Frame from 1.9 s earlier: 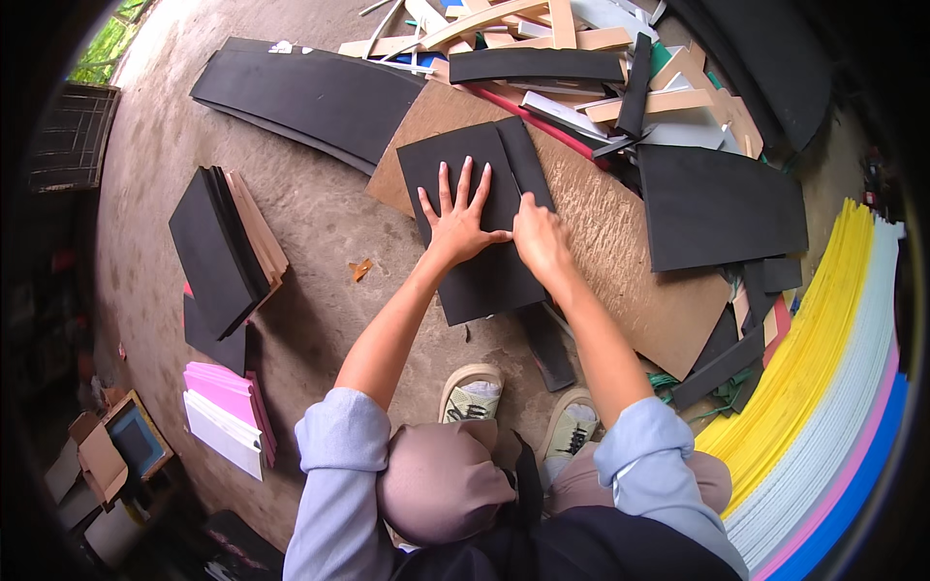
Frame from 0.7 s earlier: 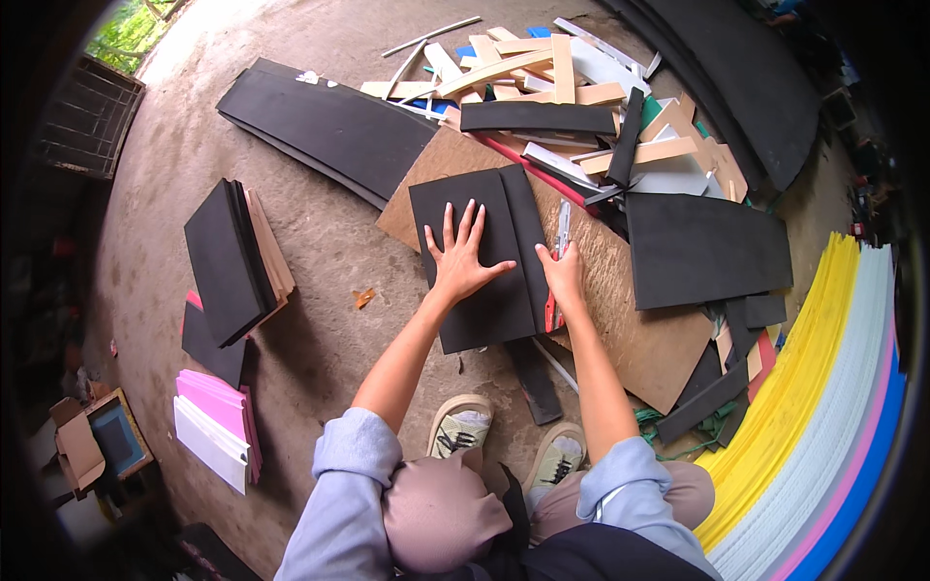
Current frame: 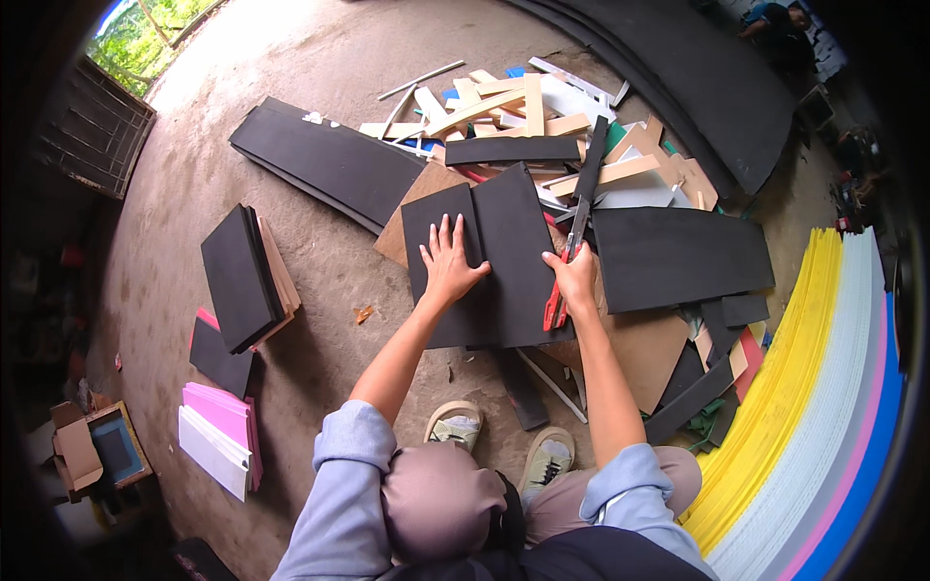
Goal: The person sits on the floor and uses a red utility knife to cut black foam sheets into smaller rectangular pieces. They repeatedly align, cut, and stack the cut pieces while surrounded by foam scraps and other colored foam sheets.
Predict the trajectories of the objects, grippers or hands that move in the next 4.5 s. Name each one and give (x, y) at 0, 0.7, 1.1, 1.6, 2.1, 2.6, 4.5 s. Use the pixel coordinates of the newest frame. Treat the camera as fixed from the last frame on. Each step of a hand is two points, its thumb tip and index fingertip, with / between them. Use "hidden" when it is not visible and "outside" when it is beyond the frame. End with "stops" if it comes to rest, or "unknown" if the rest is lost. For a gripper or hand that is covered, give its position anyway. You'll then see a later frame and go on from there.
red utility knife: (564, 276) (710, 322) (674, 332) (638, 327) (630, 326) (615, 351) hidden
black foam template rectangle: (446, 269) (433, 298) stops
black foam rectangle: (516, 259) (600, 291) (574, 307) (572, 323) (571, 322) (570, 325) (515, 293)
left hand: (485, 269)/(458, 215) (584, 246)/(574, 196) (578, 282)/(585, 253) (606, 293)/(613, 265) (608, 286)/(615, 263) (607, 304)/(610, 284) (593, 280)/(595, 256)
right hand: (544, 255)/(565, 252) (702, 301)/(715, 299) (672, 315)/(689, 309) (632, 333)/(645, 328) (623, 332)/(633, 334) (615, 335)/(626, 328) (543, 344)/(556, 327)

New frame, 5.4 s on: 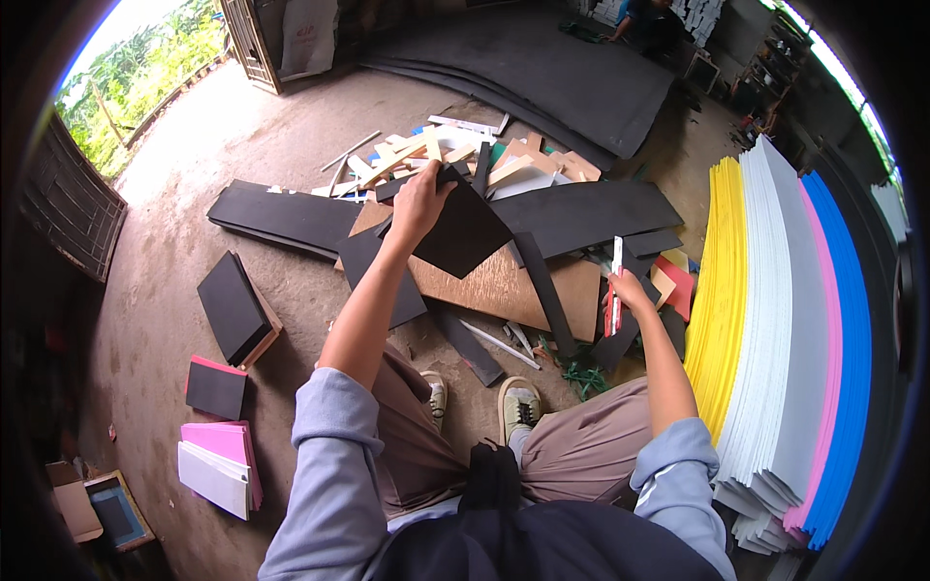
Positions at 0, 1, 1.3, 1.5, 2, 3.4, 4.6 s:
red utility knife: (615, 285) (560, 251) (577, 228) (625, 220) (544, 224) (466, 260) (466, 260)
black foam rectangle: (458, 225) (455, 251) (436, 224) (394, 180) (345, 229) (233, 300) (228, 302)
narrow black foam strip: (545, 290) (537, 301) (538, 281) (548, 238) (496, 166) (453, 213) (453, 213)
left hand: (457, 185)/(441, 169) (407, 194)/(397, 179) (367, 178)/(364, 175) (314, 189)/(319, 192) (302, 267)/(293, 258) (237, 347)/(226, 347) (386, 337)/(379, 323)
right hand: (608, 274)/(610, 280) (552, 261)/(540, 245) (570, 235)/(572, 228) (612, 216)/(613, 216) (543, 205)/(540, 215) (278, 310)/(279, 297) (506, 278)/(503, 275)

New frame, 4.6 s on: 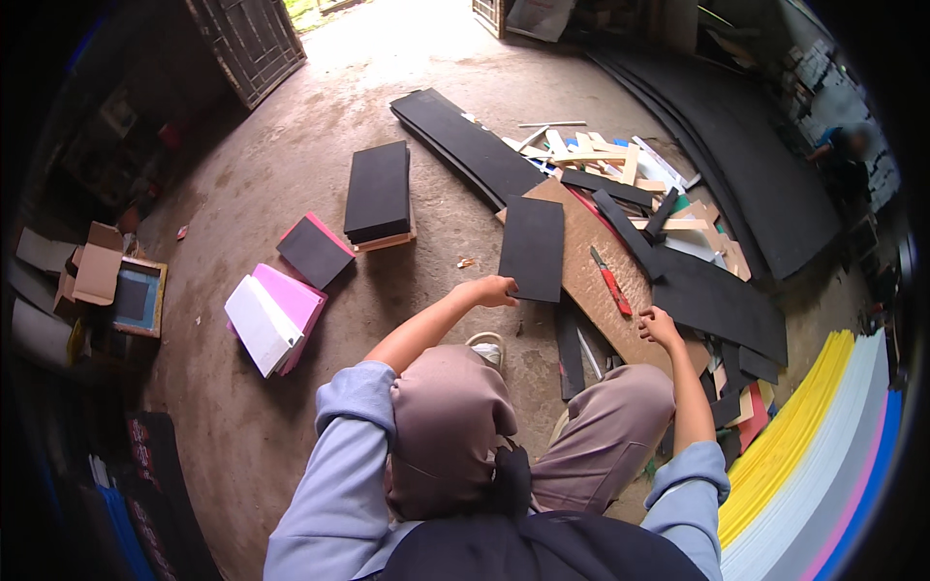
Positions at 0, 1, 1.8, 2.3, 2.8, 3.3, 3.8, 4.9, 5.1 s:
red utility knife: (612, 283) (672, 310) (738, 398) (748, 373) (682, 317) (622, 288) (656, 299) (684, 342) (684, 342)
black foam template rectangle: (532, 250) (532, 250) (532, 250) (532, 250) (532, 250) (518, 245) (512, 203) (588, 288) (588, 289)
long black foam sheet: (712, 301) (712, 301) (723, 312) (683, 322) (654, 306) (659, 282) stops
left hand: (512, 303)/(510, 287) (581, 279)/(580, 266) (685, 308)/(679, 305) (575, 302)/(575, 304) (539, 283)/(538, 285) (498, 288)/(476, 285) (460, 187)/(452, 193) (545, 255)/(534, 241) (533, 273)/(532, 262)
right hand: (637, 318)/(636, 314) (666, 326)/(673, 324) (738, 401)/(736, 400) (751, 371)/(748, 370) (677, 318)/(676, 319) (621, 303)/(631, 298) (652, 313)/(661, 310) (643, 320)/(648, 313) (637, 319)/(643, 310)

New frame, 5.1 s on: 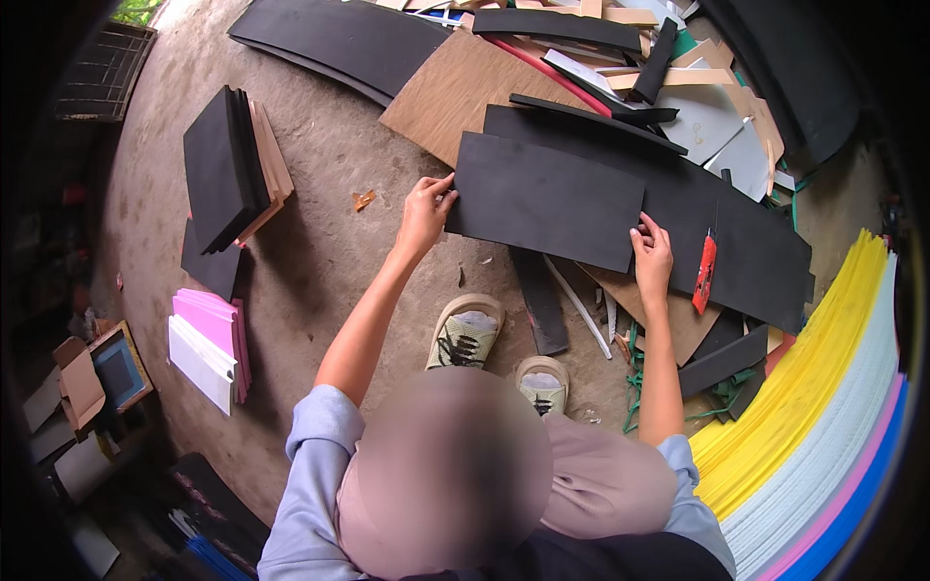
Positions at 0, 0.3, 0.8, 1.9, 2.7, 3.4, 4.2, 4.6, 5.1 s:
left hand: (457, 191)/(453, 171) (468, 196)/(472, 173) (466, 198)/(470, 176) (464, 242)/(476, 192) (472, 215)/(448, 162) (482, 196)/(474, 166) (455, 211)/(449, 172) (451, 233)/(460, 203) (455, 225)/(458, 186)
right hand: (635, 229)/(642, 212) (643, 228)/(655, 207) (640, 238)/(653, 215) (636, 243)/(647, 217) (640, 244)/(651, 218) (645, 246)/(656, 218) (625, 235)/(636, 209) (627, 235)/(638, 210) (669, 262)/(685, 234)

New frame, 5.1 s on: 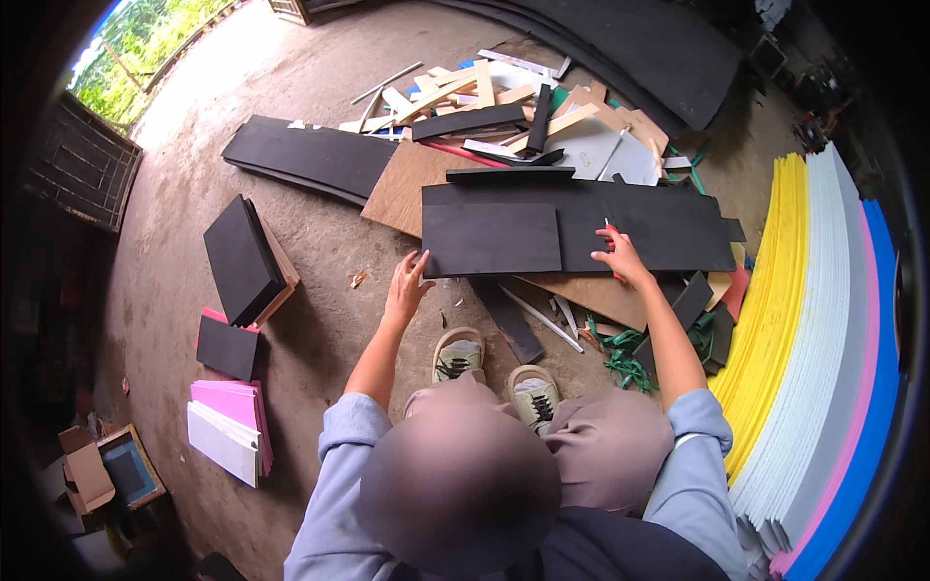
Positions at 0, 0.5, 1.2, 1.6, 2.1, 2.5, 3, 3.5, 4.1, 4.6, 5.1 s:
red utility knife: (612, 247) (612, 247) (611, 232) (609, 231) (563, 232) (557, 231) (559, 238) (562, 300) (575, 268) (556, 229) (556, 228)
left hand: (429, 282)/(425, 251) (458, 270)/(451, 254) (532, 253)/(536, 226) (547, 240)/(545, 213) unknown
right hand: (592, 256)/(598, 233) (674, 264)/(677, 249) (600, 257)/(610, 240) (605, 248)/(617, 232) (558, 244)/(564, 248) (551, 245)/(559, 245) (551, 252)/(559, 255) (555, 312)/(563, 310) (568, 280)/(576, 281) (548, 241)/(558, 246) (548, 240)/(555, 243)

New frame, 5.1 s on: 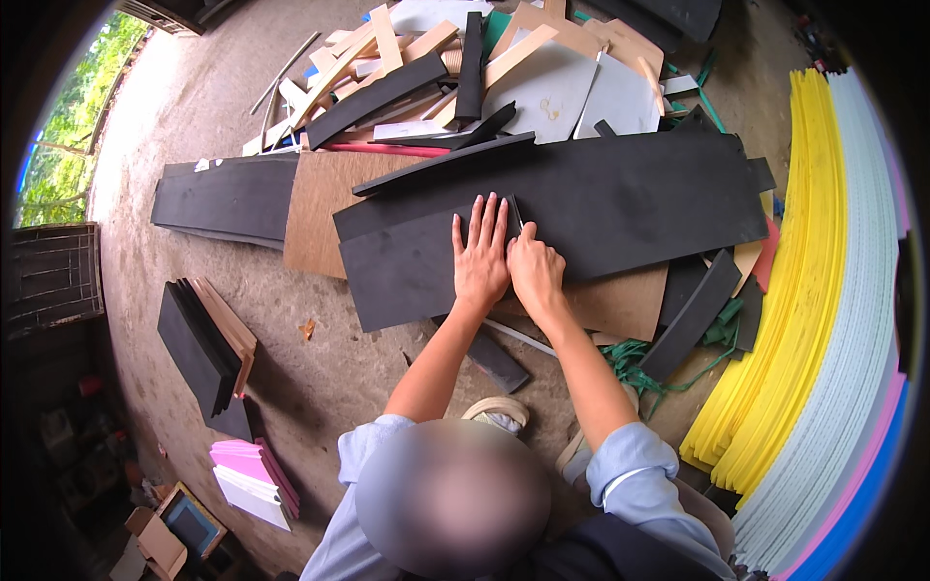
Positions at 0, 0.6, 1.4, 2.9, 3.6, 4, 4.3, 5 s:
red utility knife: (523, 229) (537, 305) (562, 218) (555, 218) (552, 227) (529, 238) stops
black foam template rectangle: (427, 266) (427, 266) (437, 259) (430, 217) (422, 214) stops
left hand: (513, 240)/(503, 204) (511, 242)/(502, 205) (515, 301)/(499, 234) (498, 256)/(486, 191) (404, 239)/(364, 213) (347, 265)/(331, 257) stops
right hand: (517, 240)/(528, 241) (537, 314)/(544, 313) (559, 225)/(567, 229) (553, 227)/(561, 232) (546, 228)/(554, 233) (518, 235)/(523, 242) stops

